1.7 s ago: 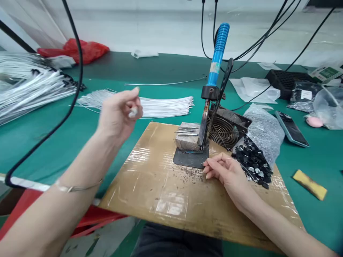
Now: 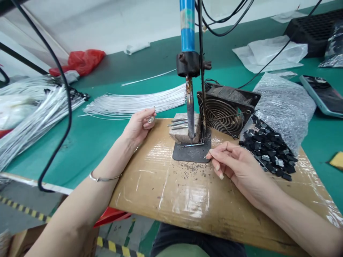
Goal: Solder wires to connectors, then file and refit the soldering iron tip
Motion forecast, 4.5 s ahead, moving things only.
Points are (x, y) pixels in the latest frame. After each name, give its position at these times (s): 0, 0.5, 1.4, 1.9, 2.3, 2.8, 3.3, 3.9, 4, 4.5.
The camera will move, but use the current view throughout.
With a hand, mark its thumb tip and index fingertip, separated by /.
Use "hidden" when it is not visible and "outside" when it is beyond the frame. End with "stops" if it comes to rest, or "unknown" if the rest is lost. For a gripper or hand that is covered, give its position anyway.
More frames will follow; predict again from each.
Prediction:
thin silver solder wire: (254, 156) (254, 155) (241, 154) (249, 162) (248, 165) (246, 165) stops
left hand: (157, 111)/(154, 115) (150, 106)/(139, 119) (149, 105)/(143, 116) (150, 108)/(146, 117) (154, 108)/(147, 117) (155, 107)/(148, 118) stops
right hand: (208, 147)/(210, 157) (207, 148)/(212, 156) (197, 142)/(201, 149) (200, 137)/(201, 145) (197, 138)/(200, 144) (193, 137)/(198, 143) (193, 137)/(199, 142) stops

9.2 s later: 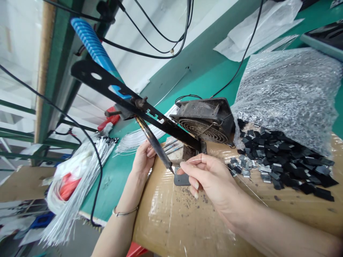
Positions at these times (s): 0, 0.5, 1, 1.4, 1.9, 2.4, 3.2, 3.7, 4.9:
thin silver solder wire: (245, 184) (245, 184) (245, 184) (245, 184) (245, 184) (239, 182) (200, 171) (237, 190) (257, 215)
right hand: (178, 162)/(186, 165) (178, 162)/(185, 166) (177, 162)/(184, 165) (178, 161)/(185, 164) (179, 162)/(186, 167) (176, 163)/(188, 170) (172, 161)/(181, 165) (234, 167)/(242, 199) (258, 186)/(235, 205)

